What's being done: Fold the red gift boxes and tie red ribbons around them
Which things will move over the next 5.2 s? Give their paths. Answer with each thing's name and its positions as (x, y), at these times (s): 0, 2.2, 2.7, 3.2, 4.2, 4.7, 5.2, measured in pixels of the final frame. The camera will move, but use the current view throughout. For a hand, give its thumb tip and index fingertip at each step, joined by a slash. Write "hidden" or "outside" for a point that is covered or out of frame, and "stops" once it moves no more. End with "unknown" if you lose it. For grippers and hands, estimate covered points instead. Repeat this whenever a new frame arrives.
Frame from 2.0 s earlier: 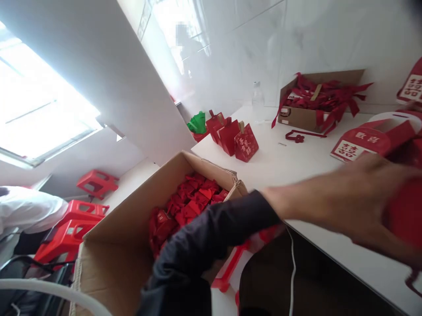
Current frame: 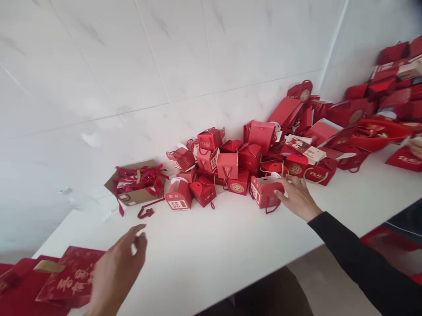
red gift box with rounded flaps and cord handles: (266, 191) (208, 229) (208, 229) (208, 229) (214, 240) (211, 237) (211, 237)
red satin ribbon: hidden hidden hidden hidden (227, 229) (226, 253) (248, 221)
right hand: (276, 188)/(274, 185) (241, 244)/(240, 231) (234, 217)/(228, 204) unknown

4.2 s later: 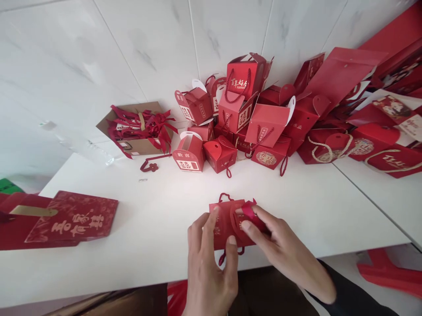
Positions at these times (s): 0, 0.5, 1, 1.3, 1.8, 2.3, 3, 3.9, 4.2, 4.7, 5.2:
red gift box with rounded flaps and cord handles: (232, 224) (230, 221) (230, 221) (238, 223) (237, 228) (236, 228) (235, 229) (236, 228) (235, 226) (242, 226) (230, 227)
red satin ribbon: (251, 212) (255, 254) (303, 220) (274, 217) (265, 221) (274, 242) (271, 225) (274, 226) (273, 227) (274, 242) (257, 234)
left hand: (225, 236)/(216, 208) (267, 250)/(270, 262) (243, 246)/(249, 226) (227, 225)/(233, 214) (227, 227)/(238, 215) (231, 230)/(239, 217) (234, 232)/(239, 221) (238, 233)/(244, 222) (240, 227)/(243, 220) (240, 226)/(245, 224) (221, 235)/(207, 223)
right hand: (243, 219)/(239, 223) (281, 301)/(278, 315) (296, 212)/(296, 234) (269, 206)/(275, 226) (248, 216)/(244, 226) (244, 219)/(256, 237) (248, 215)/(257, 231) (256, 217)/(261, 229) (254, 216)/(256, 230) (254, 214)/(254, 220) (229, 218)/(227, 225)

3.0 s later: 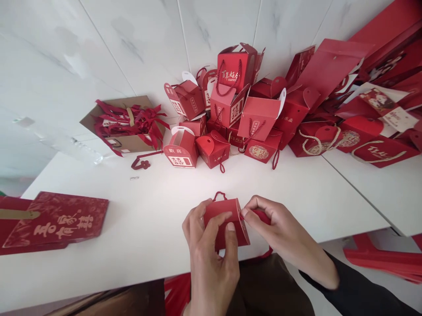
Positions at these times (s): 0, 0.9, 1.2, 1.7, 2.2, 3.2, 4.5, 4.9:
red gift box with rounded flaps and cord handles: (227, 223) (227, 222) (227, 220) (233, 219) (221, 222) (215, 225) (216, 224) (224, 221)
red satin ribbon: (261, 217) (264, 218) (263, 219) (264, 233) (247, 226) (208, 220) (203, 225) (202, 225)
left hand: (225, 226)/(231, 215) (229, 226)/(235, 215) (232, 221)/(234, 213) (231, 219)/(236, 217) (213, 230)/(199, 218) (201, 229)/(193, 220) (194, 230)/(198, 235) (146, 248)/(146, 250)
right hand: (239, 209)/(248, 224) (247, 210)/(252, 221) (245, 209)/(248, 223) (245, 208)/(246, 213) (219, 212)/(218, 220) (211, 212)/(213, 227) (208, 221)/(206, 228) (228, 221)/(220, 200)

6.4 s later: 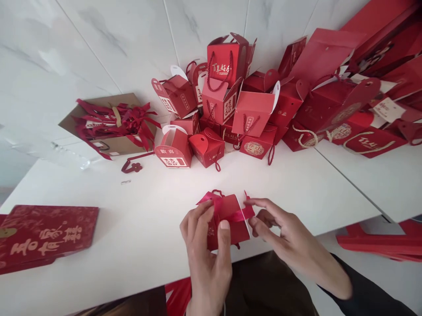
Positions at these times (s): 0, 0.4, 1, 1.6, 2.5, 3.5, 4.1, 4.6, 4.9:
red gift box with rounded flaps and cord handles: (228, 221) (232, 225) (231, 230) (236, 230) (235, 226) stops
red satin ribbon: (228, 211) (235, 211) (229, 200) (222, 217) (205, 225) (218, 222) (224, 227) stops
left hand: (222, 224)/(220, 207) (221, 221)/(219, 214) (233, 220)/(235, 213) (219, 213)/(227, 206) (217, 217)/(223, 214) (219, 220)/(223, 219) (222, 222)/(228, 222) (225, 226)/(232, 221) (215, 235)/(221, 227)
right hand: (253, 216)/(249, 215) (263, 201)/(257, 204) (227, 224)/(211, 209) (242, 208)/(228, 201) (226, 216)/(224, 220) (230, 202)/(229, 207) (243, 213)/(245, 221) (247, 218)/(265, 222) (254, 204)/(274, 212)

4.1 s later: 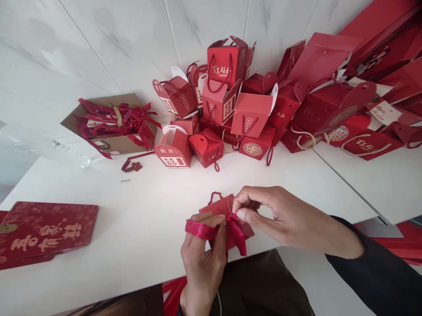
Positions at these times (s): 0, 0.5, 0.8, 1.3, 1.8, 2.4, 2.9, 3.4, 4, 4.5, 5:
red satin ribbon: (221, 226) (225, 225) (222, 224) (221, 226) (222, 223) (223, 222) (215, 208) (222, 210) (212, 212) (219, 212) (222, 220)
left hand: (220, 221)/(224, 221) (222, 225)/(228, 220) (212, 234)/(218, 225) (202, 243)/(202, 221) (193, 232)/(192, 212) (199, 232)/(211, 229) (213, 217)/(223, 212) (219, 221)/(225, 215) (212, 227)/(202, 206) (223, 223)/(226, 214) (202, 224)/(203, 227)
right hand: (239, 211)/(242, 220) (243, 216)/(260, 221) (251, 203)/(270, 211) (253, 203)/(262, 217) (240, 196)/(250, 211) (240, 201)/(242, 206) (228, 218)/(225, 209) (225, 223)/(223, 216) (220, 225)/(221, 226) (226, 213)/(224, 217) (247, 206)/(251, 195)

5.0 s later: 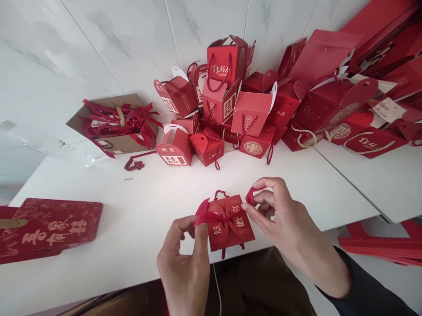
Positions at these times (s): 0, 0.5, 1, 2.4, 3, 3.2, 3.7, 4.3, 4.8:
red satin ribbon: (221, 216) (219, 216) (215, 213) (224, 203) (229, 207) (228, 207) (229, 206) (231, 210) (232, 213)
left hand: (202, 220)/(202, 223) (217, 218)/(211, 207) (221, 217)/(227, 206) (237, 221)/(241, 208) (227, 205)/(237, 210) (227, 205)/(237, 204) (227, 205)/(236, 212) (228, 207)/(233, 208) (236, 215)/(235, 216)
right hand: (246, 203)/(250, 192) (229, 222)/(221, 220) (237, 209)/(230, 209) (230, 215)/(224, 215) (241, 205)/(235, 211) (238, 214)/(233, 217) (241, 209)/(237, 205) (241, 219)/(231, 213) (240, 213)/(230, 214)

